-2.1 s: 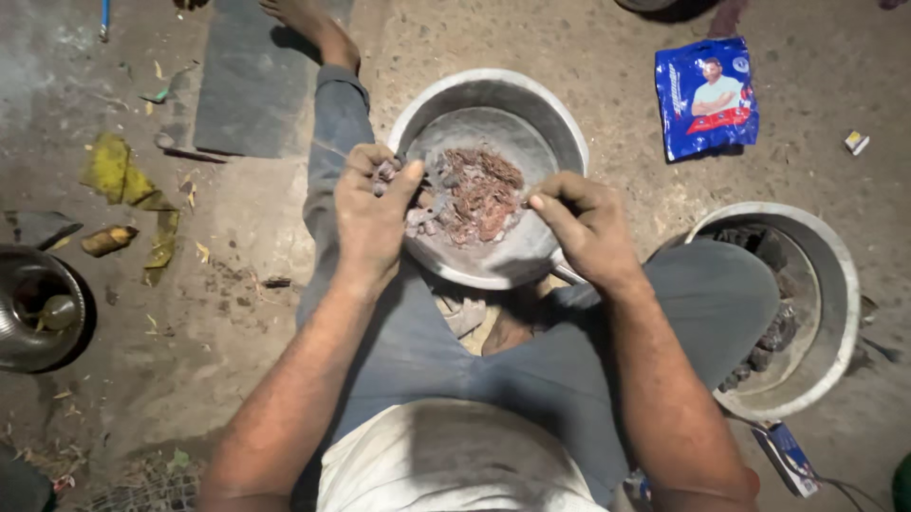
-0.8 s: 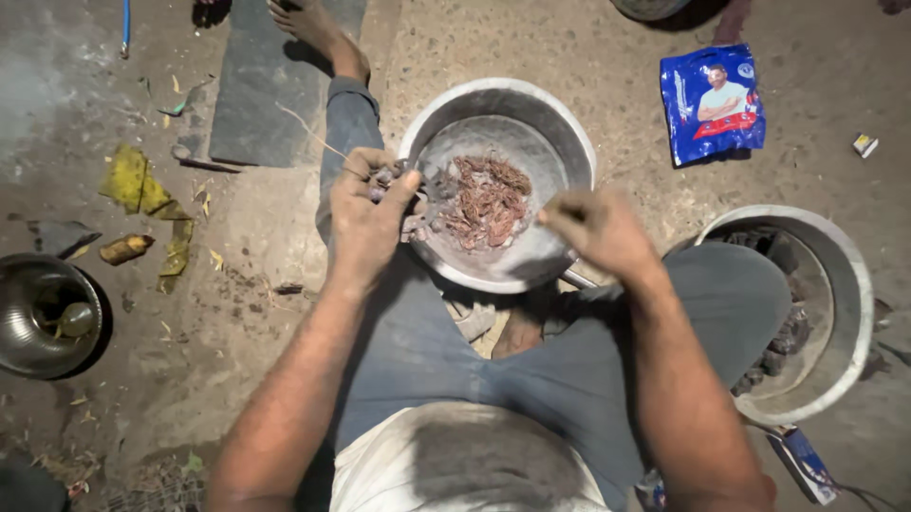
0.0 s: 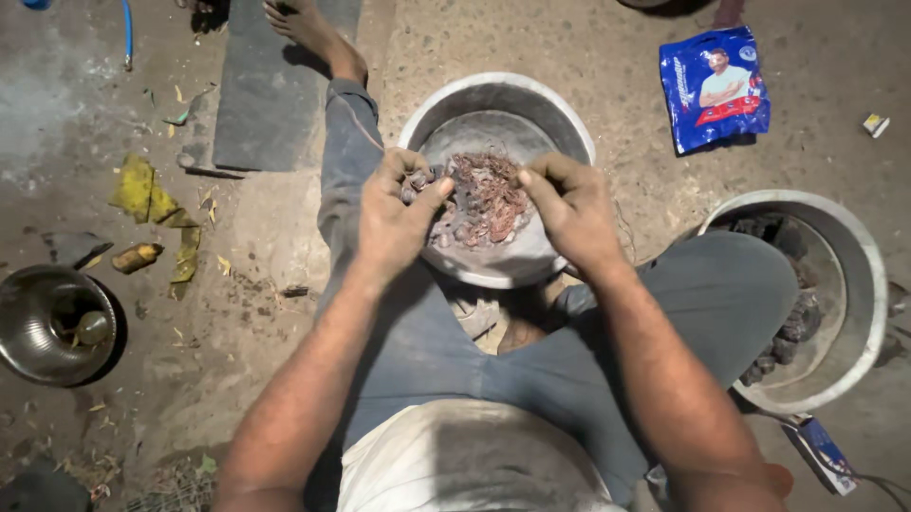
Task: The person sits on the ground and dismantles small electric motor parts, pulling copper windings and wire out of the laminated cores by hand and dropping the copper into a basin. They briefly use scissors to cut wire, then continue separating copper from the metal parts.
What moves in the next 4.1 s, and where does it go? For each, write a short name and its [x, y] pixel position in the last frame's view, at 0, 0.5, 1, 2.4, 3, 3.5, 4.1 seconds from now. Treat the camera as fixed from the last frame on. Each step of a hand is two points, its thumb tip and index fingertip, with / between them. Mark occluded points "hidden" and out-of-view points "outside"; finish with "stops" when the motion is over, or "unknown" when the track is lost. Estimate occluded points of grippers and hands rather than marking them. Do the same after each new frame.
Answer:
small motor core with copper windings: [431, 202] [444, 210] [445, 209] [432, 198] [453, 207] [424, 195] [448, 202]
left hand: [447, 182]/[425, 175] [445, 197]/[429, 187] [448, 185]/[427, 179] [440, 175]/[423, 172] [458, 194]/[439, 187] [431, 181]/[416, 179] [461, 190]/[441, 184]
right hand: [525, 182]/[523, 188] [499, 223]/[480, 187] [514, 199]/[510, 198] [546, 169]/[540, 172] [504, 210]/[500, 206] [517, 217]/[519, 211] [507, 199]/[509, 202]

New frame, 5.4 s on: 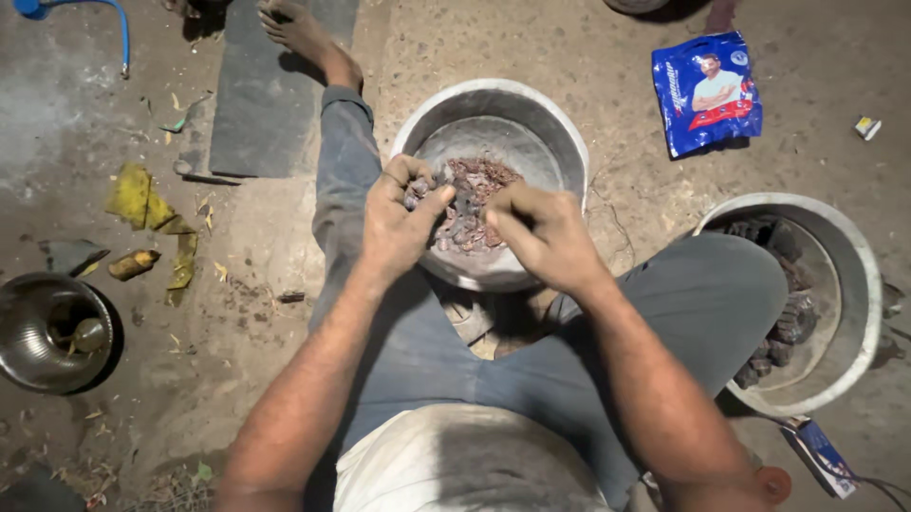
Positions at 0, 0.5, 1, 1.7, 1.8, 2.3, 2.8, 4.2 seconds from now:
small motor core with copper windings: [443, 203] [422, 199] [436, 209] [427, 202] [420, 203] [442, 205] [426, 203] [430, 205]
right hand: [501, 218]/[500, 217] [522, 236]/[522, 236] [492, 203]/[488, 199] [517, 223]/[515, 222] [521, 218]/[520, 214] [499, 218]/[499, 217] [528, 202]/[526, 207] [526, 193]/[524, 201]

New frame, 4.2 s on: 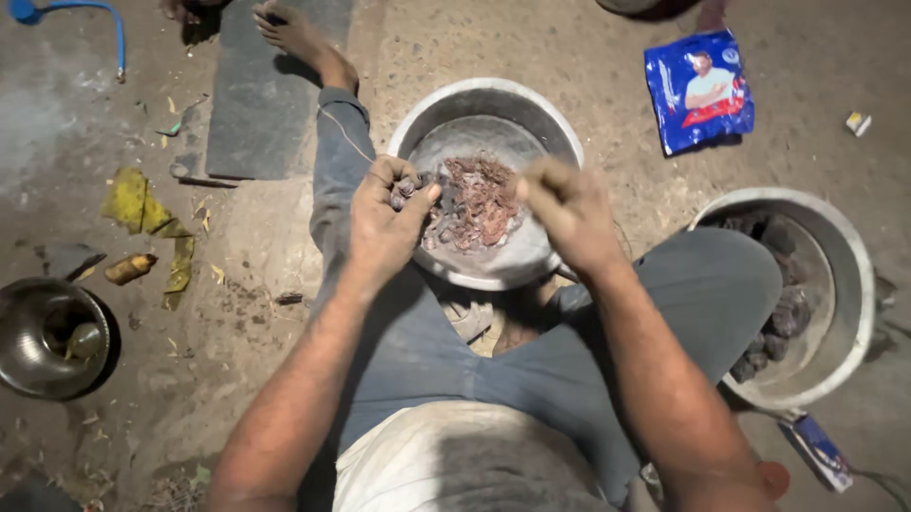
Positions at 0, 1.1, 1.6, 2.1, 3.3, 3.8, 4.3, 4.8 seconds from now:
small motor core with copper windings: [426, 203] [425, 207] [399, 203] [417, 199] [434, 207] [409, 204] [424, 210] [434, 211]
right hand: [521, 191]/[519, 198] [507, 204]/[504, 203] [524, 191]/[526, 183] [492, 211]/[494, 208] [497, 202]/[491, 198] [510, 204]/[507, 200] [509, 207]/[497, 182] [504, 199]/[508, 197]

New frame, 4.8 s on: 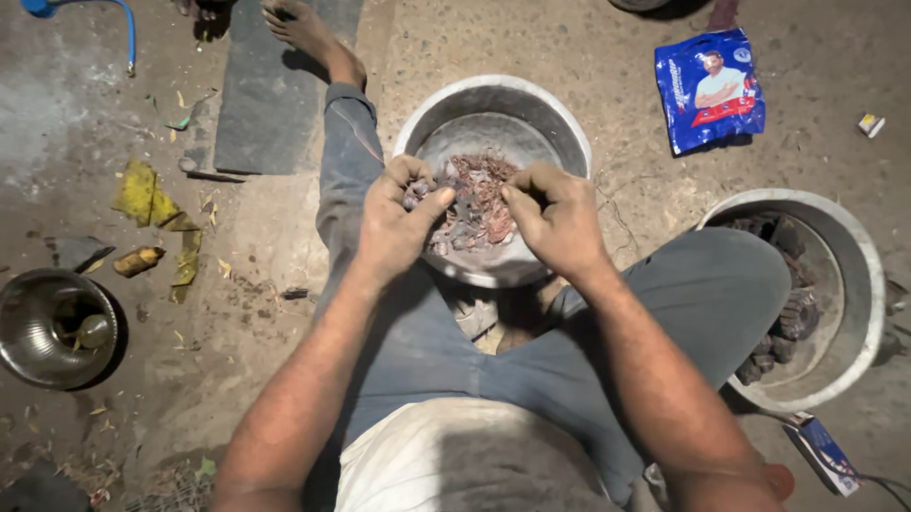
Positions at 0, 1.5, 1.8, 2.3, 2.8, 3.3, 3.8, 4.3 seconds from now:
small motor core with copper windings: [441, 208] [442, 204] [434, 205] [438, 203] [419, 204] [439, 207] [424, 205] [446, 214]
left hand: [451, 191]/[430, 186] [449, 188]/[428, 182] [442, 189]/[423, 184] [442, 189]/[426, 179] [430, 187]/[418, 181] [443, 192]/[428, 184] [433, 193]/[422, 187] [451, 203]/[435, 193]
right hand: [512, 196]/[516, 195] [507, 209]/[504, 210] [511, 212]/[502, 195] [501, 217]/[503, 213] [522, 209]/[529, 209] [507, 206]/[507, 199] [520, 222]/[517, 222] [497, 234]/[466, 178]

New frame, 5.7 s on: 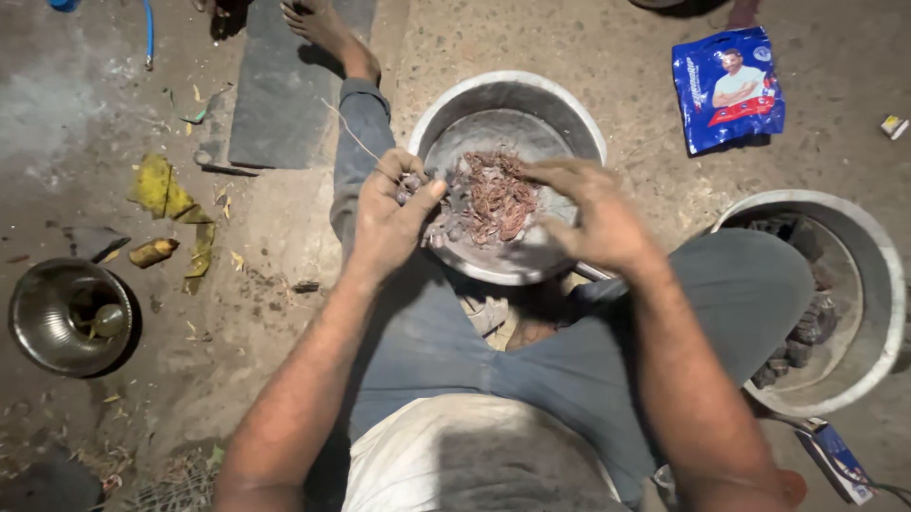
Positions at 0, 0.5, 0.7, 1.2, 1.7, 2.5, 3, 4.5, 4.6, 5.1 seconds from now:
small motor core with copper windings: [430, 201] [444, 199] [448, 203] [444, 207] [457, 205] [481, 221] [475, 220] [475, 227] stops
left hand: [441, 186]/[424, 182] [449, 185]/[432, 179] [453, 191]/[436, 183] [452, 189]/[437, 182] [455, 191]/[442, 187] [495, 216]/[482, 201] [484, 213]/[466, 202] [491, 222]/[479, 194] [492, 223]/[481, 195] [495, 224]/[484, 205]
right hand: [536, 219]/[527, 175] [504, 224]/[504, 220] [530, 186]/[533, 193] [529, 210]/[529, 209] [493, 222]/[498, 205] [517, 211]/[520, 208] [527, 207]/[527, 190] [519, 219]/[514, 200] [513, 220]/[510, 199] [510, 223]/[508, 205]

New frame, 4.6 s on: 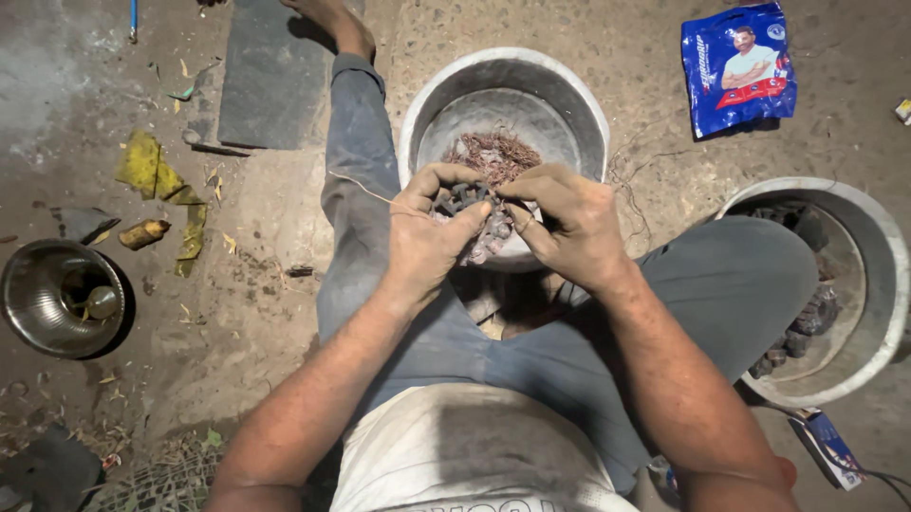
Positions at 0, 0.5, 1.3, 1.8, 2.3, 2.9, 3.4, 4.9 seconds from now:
small motor core with copper windings: [471, 213] [476, 216] [474, 217] [493, 206] [490, 204] [460, 208] [463, 219] [304, 226]
left hand: [489, 209]/[477, 180] [492, 211]/[481, 191] [486, 206]/[477, 185] [503, 205]/[494, 180] [489, 202]/[482, 183] [466, 199]/[456, 183] [468, 204]/[461, 184] [298, 191]/[291, 187]
right hand: [510, 207]/[507, 185] [508, 210]/[506, 191] [513, 207]/[513, 190] [520, 200]/[537, 182] [512, 200]/[529, 185] [515, 199]/[513, 183] [505, 206]/[496, 184] [774, 179]/[790, 148]

